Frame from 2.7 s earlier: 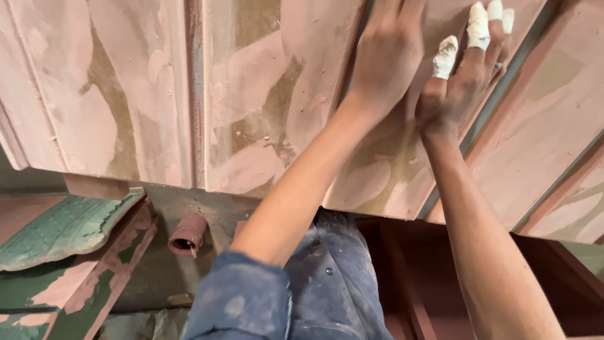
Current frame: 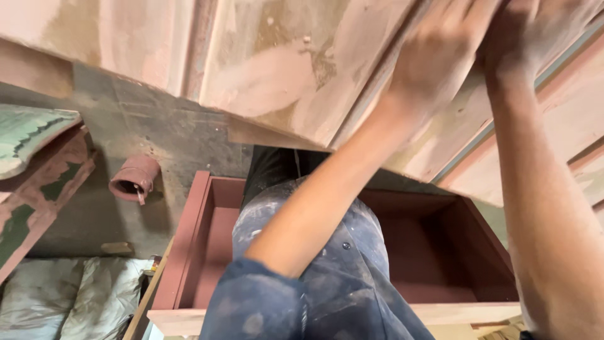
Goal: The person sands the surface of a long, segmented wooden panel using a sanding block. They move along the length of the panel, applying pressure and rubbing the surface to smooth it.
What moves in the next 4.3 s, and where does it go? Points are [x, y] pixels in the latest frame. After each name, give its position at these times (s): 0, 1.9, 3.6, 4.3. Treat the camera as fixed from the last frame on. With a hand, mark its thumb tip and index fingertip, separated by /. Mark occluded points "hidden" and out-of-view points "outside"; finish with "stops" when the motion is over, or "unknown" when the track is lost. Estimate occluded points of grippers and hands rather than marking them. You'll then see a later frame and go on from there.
left hand: [440, 58]/[470, 6] outside outside outside

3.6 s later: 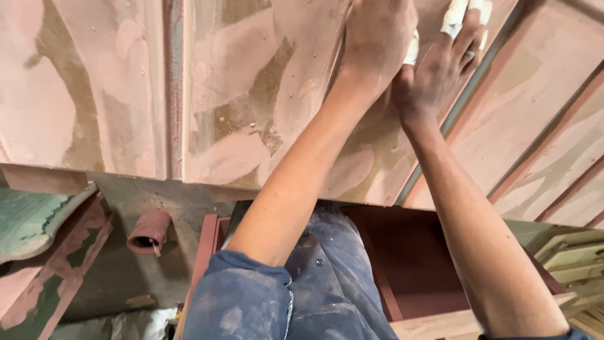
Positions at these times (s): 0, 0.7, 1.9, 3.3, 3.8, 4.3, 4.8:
small grey sandpaper block: hidden hidden hidden [396, 201] [364, 169] hidden hidden
left hand: [399, 7]/outside [407, 23]/outside [330, 186]/[339, 152] [330, 200]/[303, 179] [330, 181]/[298, 153] [291, 241]/[287, 227] [288, 248]/[276, 236]
right hand: [409, 39]/[461, 9] [415, 33]/outside [421, 37]/outside [406, 202]/[403, 178] [363, 183]/[356, 151] [320, 205]/[293, 198] [328, 197]/[302, 197]

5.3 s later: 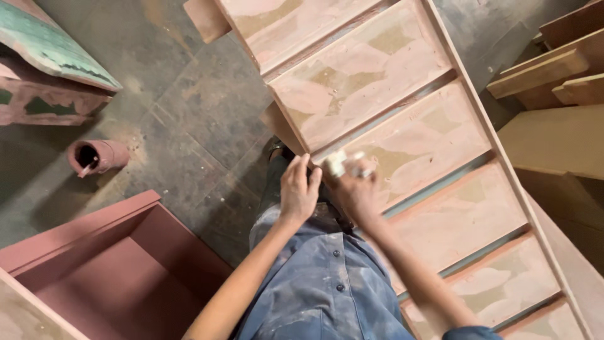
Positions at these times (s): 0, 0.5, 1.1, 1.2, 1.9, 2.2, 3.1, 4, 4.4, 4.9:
left hand: [319, 169]/[307, 155] [345, 179]/[329, 155] [349, 180]/[331, 153] [351, 179]/[332, 151] [352, 178]/[332, 146] [350, 176]/[333, 145] [350, 184]/[335, 147] [351, 184]/[335, 147] [350, 184]/[335, 147] [347, 179]/[336, 147]
right hand: [334, 180]/[340, 163] [406, 138]/[404, 119] [454, 100]/[447, 83] [428, 126]/[423, 109] [465, 96]/[449, 86] [472, 89]/[452, 84] [479, 97]/[455, 90] [467, 99]/[457, 93] [458, 106]/[445, 104] [405, 133]/[387, 128]

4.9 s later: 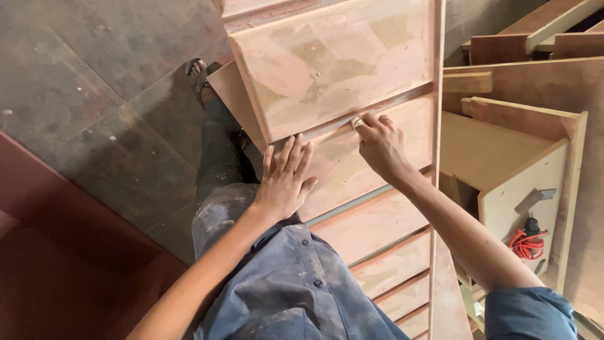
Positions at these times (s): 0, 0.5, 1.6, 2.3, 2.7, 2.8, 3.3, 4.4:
left hand: [317, 180]/[309, 143] [309, 176]/[301, 142] [255, 171]/[252, 141] [287, 156]/[286, 135] [310, 160]/[297, 132] [311, 163]/[298, 130] [318, 169]/[304, 136] [319, 171]/[308, 142]
right hand: [376, 132]/[357, 122] [364, 135]/[350, 126] [304, 158]/[307, 143] [305, 161]/[299, 149] [361, 139]/[354, 133] [340, 152]/[329, 143] [377, 137]/[365, 127] [352, 158]/[349, 144]

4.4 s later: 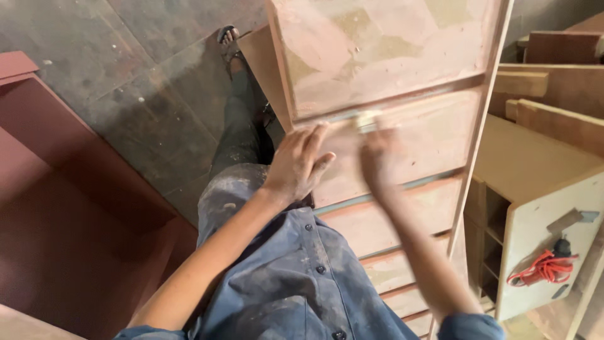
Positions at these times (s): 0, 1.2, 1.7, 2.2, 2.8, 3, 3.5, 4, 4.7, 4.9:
small grey sandpaper block: hidden hidden hidden hidden [409, 231] [421, 233] [416, 238] [406, 204] [409, 186] [412, 181]
left hand: [335, 155]/[326, 123] [362, 153]/[368, 130] [351, 164]/[374, 136] [367, 147]/[398, 122] [401, 156]/[435, 132] [412, 147]/[448, 121] [414, 126]/[440, 94] [449, 138]/[470, 111] [447, 142]/[475, 114] [447, 141]/[475, 114]
right hand: [374, 142]/[372, 127] [389, 203]/[394, 183] [371, 247]/[382, 232] [367, 237]/[376, 226] [401, 238]/[408, 228] [419, 239]/[419, 228] [419, 243]/[423, 233] [399, 212]/[405, 206] [403, 194]/[406, 186] [409, 187]/[407, 181]

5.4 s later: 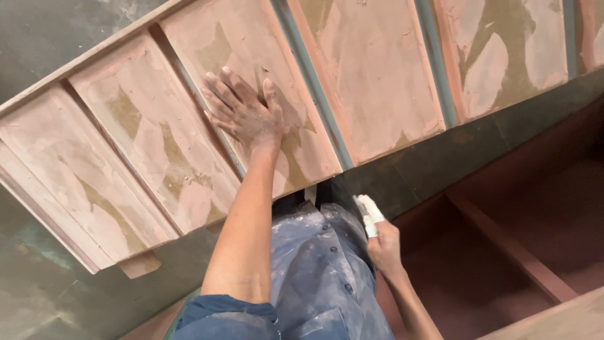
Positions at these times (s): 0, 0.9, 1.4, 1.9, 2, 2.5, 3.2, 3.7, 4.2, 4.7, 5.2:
small grey sandpaper block: [360, 205] [354, 182] [300, 55] outside [293, 39] outside [288, 47] [303, 96] [322, 114] [350, 169] hidden
left hand: [267, 82]/[223, 68] [269, 82]/[224, 68] [268, 77]/[222, 62] [270, 72]/[222, 55] [270, 70]/[222, 52] [269, 73]/[225, 52] [265, 55]/[240, 20] [265, 56]/[240, 21] [260, 42]/[237, 13] [261, 45]/[237, 16] [267, 46]/[242, 19]
right hand: [368, 217]/[365, 200] [361, 196]/[359, 178] [316, 94]/[313, 91] [297, 43]/[295, 37] [301, 67]/[300, 53] outside [297, 79]/[292, 55] [306, 102]/[301, 79] [334, 135]/[331, 113] [359, 193]/[358, 176] [341, 178]/[339, 157]

